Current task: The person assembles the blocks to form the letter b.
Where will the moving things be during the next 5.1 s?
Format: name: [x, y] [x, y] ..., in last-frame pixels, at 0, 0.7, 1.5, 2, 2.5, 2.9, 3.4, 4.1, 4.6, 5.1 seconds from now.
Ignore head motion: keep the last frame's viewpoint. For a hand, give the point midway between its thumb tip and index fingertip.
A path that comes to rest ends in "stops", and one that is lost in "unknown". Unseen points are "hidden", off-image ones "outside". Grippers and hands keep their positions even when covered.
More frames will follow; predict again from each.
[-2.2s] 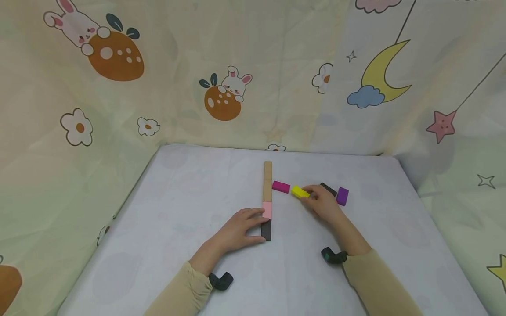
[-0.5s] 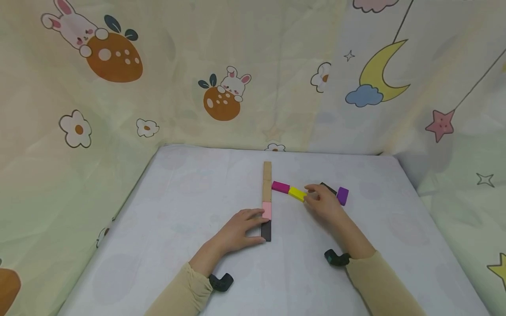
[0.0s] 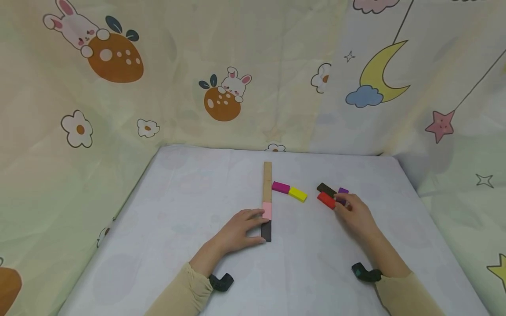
red block: [327, 200] [326, 201] [324, 201] [323, 204] [323, 206] [315, 208] [310, 209] stops
right hand: [337, 201] [335, 205] [331, 204] [326, 206] [326, 207] [317, 210] [312, 211] [311, 211] [311, 212] [314, 208]

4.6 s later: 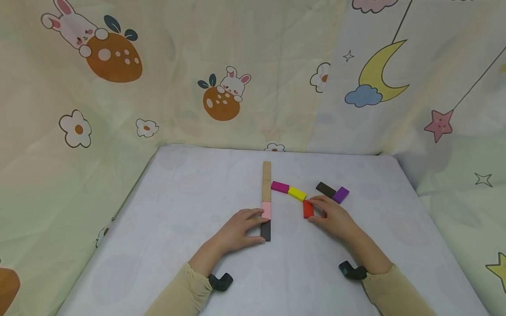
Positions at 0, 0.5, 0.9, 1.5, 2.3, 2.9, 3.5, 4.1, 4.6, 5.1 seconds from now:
purple block: [341, 195] [341, 195] [340, 195] [340, 195] [342, 197] [338, 200] [319, 211] [309, 223] [304, 228] [302, 229]
right hand: [310, 211] [313, 208] [342, 196] [348, 197] [348, 198] [342, 200] [322, 214] [312, 226] [308, 233] [307, 236]

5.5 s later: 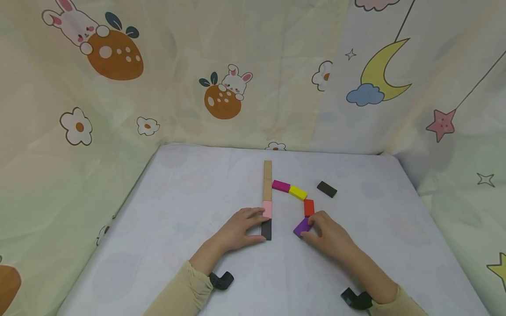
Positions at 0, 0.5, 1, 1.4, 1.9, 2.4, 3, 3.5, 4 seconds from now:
dark olive-black block: [327, 189] [327, 189] [326, 191] [325, 191] [326, 192] [324, 194] [325, 195] [319, 203] [296, 219]
right hand: [308, 231] [339, 198] [343, 193] [334, 190] [328, 192] [327, 194] [328, 196] [322, 205] [299, 221]

